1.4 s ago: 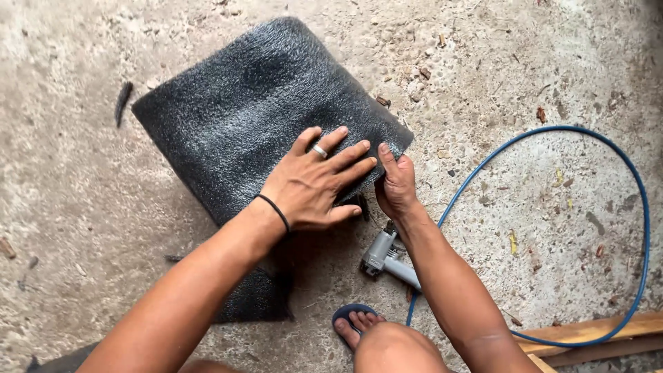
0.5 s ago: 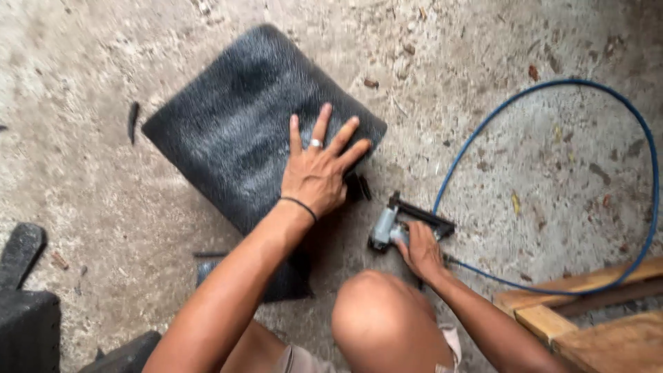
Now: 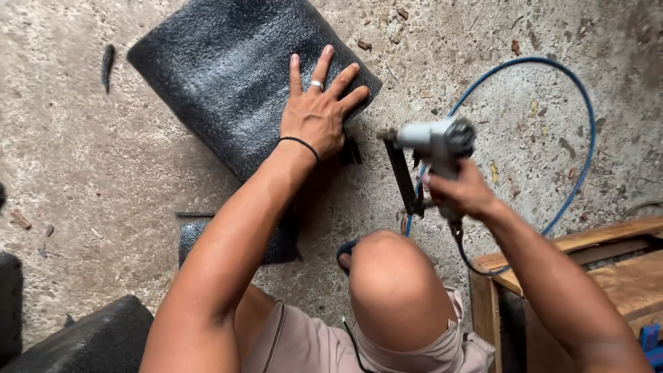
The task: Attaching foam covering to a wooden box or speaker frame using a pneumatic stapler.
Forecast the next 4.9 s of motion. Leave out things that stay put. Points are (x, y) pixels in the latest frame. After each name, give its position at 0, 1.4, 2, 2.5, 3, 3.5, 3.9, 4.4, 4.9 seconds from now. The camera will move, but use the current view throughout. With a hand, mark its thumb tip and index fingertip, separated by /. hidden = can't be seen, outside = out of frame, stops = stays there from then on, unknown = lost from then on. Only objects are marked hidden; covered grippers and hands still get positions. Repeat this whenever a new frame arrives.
wooden box wrapped in black foam: (252, 88) (262, 82) (262, 118) (268, 158) (284, 165) (244, 152) (225, 143) (237, 130) (235, 129)
gray pneumatic stapler with blue hose: (433, 155) (419, 188) (392, 219) stops
left hand: (338, 118)/(368, 85) (332, 100)/(333, 46) (185, 70)/(137, 46) (206, 177)/(170, 186) (255, 221)/(227, 231) (214, 205)/(224, 199) (197, 209)/(208, 201) (232, 219)/(243, 216) (289, 205)/(258, 192)
right hand: (425, 178)/(429, 155) (413, 206)/(424, 177) (378, 208)/(382, 188) (316, 106)/(328, 84) (272, 103)/(272, 80) (311, 259)/(272, 212) (312, 219)/(279, 180) (326, 174)/(323, 155) (309, 176)/(303, 148)

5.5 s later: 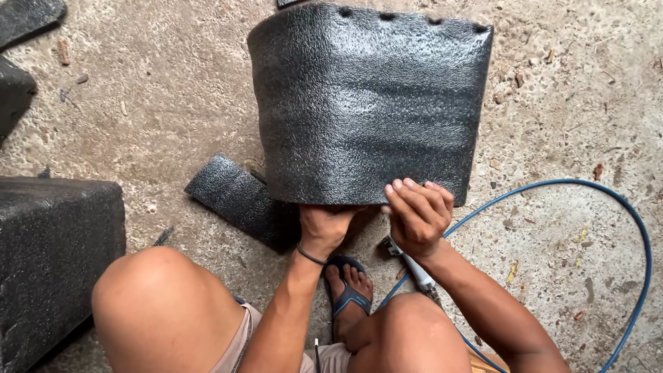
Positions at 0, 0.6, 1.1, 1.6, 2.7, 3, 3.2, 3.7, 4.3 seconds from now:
wooden box wrapped in black foam: (367, 108) (369, 106) (366, 108) (362, 111) (372, 107) (389, 107) (386, 114) (386, 106) (377, 111)
gray pneumatic stapler with blue hose: (414, 267) (414, 267) (414, 267) (414, 267) (414, 267) (414, 267) (414, 267) (414, 267) (427, 254)
left hand: (362, 203)/(353, 187) (349, 196)/(349, 186) (362, 201)/(349, 182) (365, 201)/(358, 187) (376, 190)/(362, 182) (424, 225)/(427, 200) (419, 197)/(447, 166) (428, 195)/(452, 179) (424, 208)/(446, 190)
right hand: (389, 196)/(384, 189) (375, 199)/(400, 180) (390, 191)/(401, 165) (378, 201)/(384, 189) (444, 199)/(487, 172) (450, 199)/(472, 164) (459, 198)/(467, 177) (447, 204)/(446, 194) (405, 281)/(427, 258)

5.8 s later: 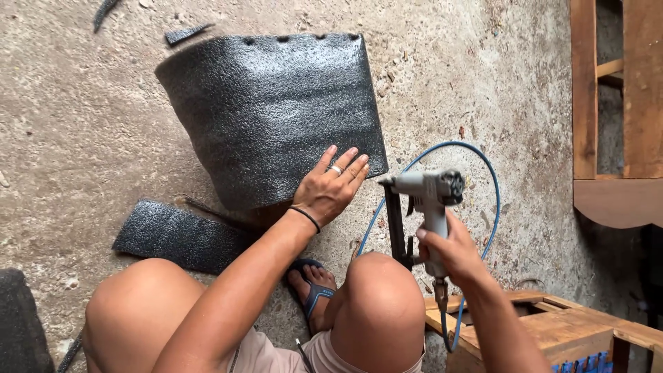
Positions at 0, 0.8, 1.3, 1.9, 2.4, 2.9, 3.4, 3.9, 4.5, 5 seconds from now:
wooden box wrapped in black foam: (278, 118) (279, 116) (274, 112) (276, 112) (286, 108) (288, 106) (284, 107) (282, 108) (281, 108) (279, 103)
gray pneumatic stapler with blue hose: (425, 207) (416, 200) (407, 198) (396, 230) (373, 245) stops
left hand: (353, 177)/(366, 164) (352, 175)/(360, 170) (351, 174)/(357, 171) (355, 172)/(357, 171) (364, 169)/(362, 148) (360, 171)/(363, 166) stops
right hand: (417, 234)/(419, 210) (408, 223)/(413, 222) (398, 222)/(401, 221) (390, 247)/(404, 228) (374, 257)/(379, 248) (382, 164)/(384, 161) (385, 162)/(389, 160) (374, 165)/(376, 160) (376, 163)/(380, 161) (370, 163)/(376, 153)

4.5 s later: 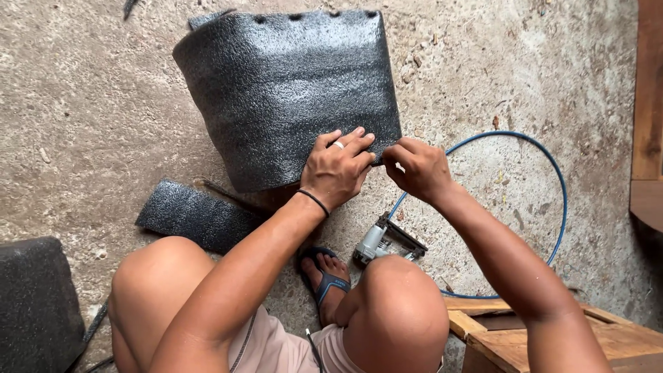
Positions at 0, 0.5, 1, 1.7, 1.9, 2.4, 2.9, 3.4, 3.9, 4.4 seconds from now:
gray pneumatic stapler with blue hose: (385, 242) (385, 242) (385, 242) (385, 242) (385, 242) (385, 242) (389, 242) (447, 202) (432, 199) (446, 200)
left hand: (368, 164)/(370, 162) (368, 163)/(367, 161) (361, 171)/(374, 137) (364, 160)/(367, 147) (363, 166)/(370, 153) (363, 177)/(378, 159) (366, 180)/(382, 161) (364, 175)/(379, 162) stops
right hand: (385, 158)/(390, 156) (380, 159)/(387, 149) (397, 178)/(411, 148) (368, 172)/(377, 149) (373, 168)/(376, 156) (378, 177)/(380, 168) (381, 264)/(400, 243) (430, 222)/(433, 199) (418, 219)/(423, 197) (429, 220)/(438, 195)

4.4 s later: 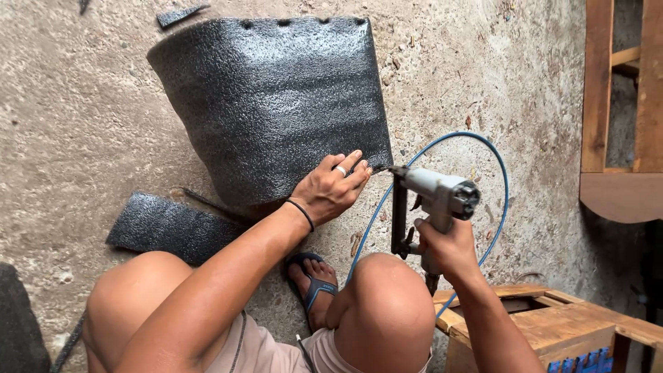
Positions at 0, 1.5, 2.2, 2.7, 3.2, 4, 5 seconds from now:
wooden box wrapped in black foam: (275, 110) (278, 103) (289, 97) (282, 97) (277, 94) stops
gray pneumatic stapler with blue hose: (435, 205) (398, 198) (386, 200) (417, 193) (406, 183) (405, 203) (383, 196)
left hand: (356, 180)/(365, 165) (340, 179)/(342, 137) (336, 170)/(339, 158) (339, 172)/(340, 165) (337, 171)/(338, 170) (324, 180)/(342, 164) (323, 178)/(329, 173)
right hand: (418, 223)/(426, 198) (382, 212)/(389, 187) (372, 216)/(371, 196) (405, 211)/(407, 185) (405, 203)/(402, 187) (398, 222)/(396, 197) (387, 212)/(380, 195)

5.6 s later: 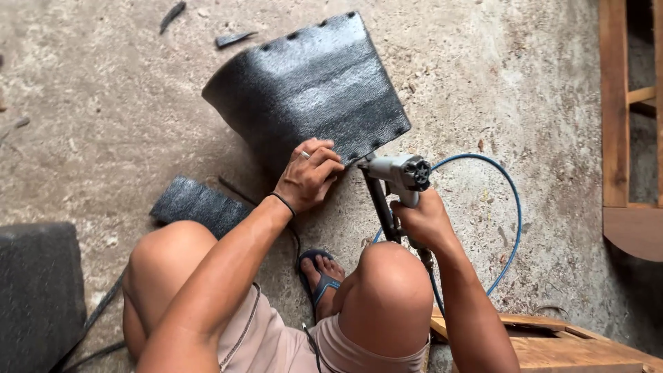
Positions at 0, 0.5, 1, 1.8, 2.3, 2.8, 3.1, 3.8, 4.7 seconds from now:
wooden box wrapped in black foam: (308, 98) (321, 95) (317, 94) (313, 91) (317, 89) (328, 81) (316, 90) (291, 139) (303, 118)
gray pneumatic stapler with blue hose: (398, 182) (400, 176) (392, 187) (393, 180) (393, 223) (377, 235) stops
left hand: (335, 178)/(337, 170) (319, 185)/(341, 162) (334, 173)/(334, 170) (333, 171)/(325, 171) (311, 134)/(300, 104) (276, 66)/(238, 40) (260, 77)/(217, 65) (237, 68)/(185, 63) (349, 59)/(352, 42)
right hand: (395, 208)/(393, 189) (392, 188)/(395, 180) (395, 210)/(393, 194) (395, 204)/(391, 180) (382, 235)/(390, 214) (349, 187)/(381, 142) (334, 161)/(372, 116) (363, 123)/(357, 107) (341, 117)/(350, 140)

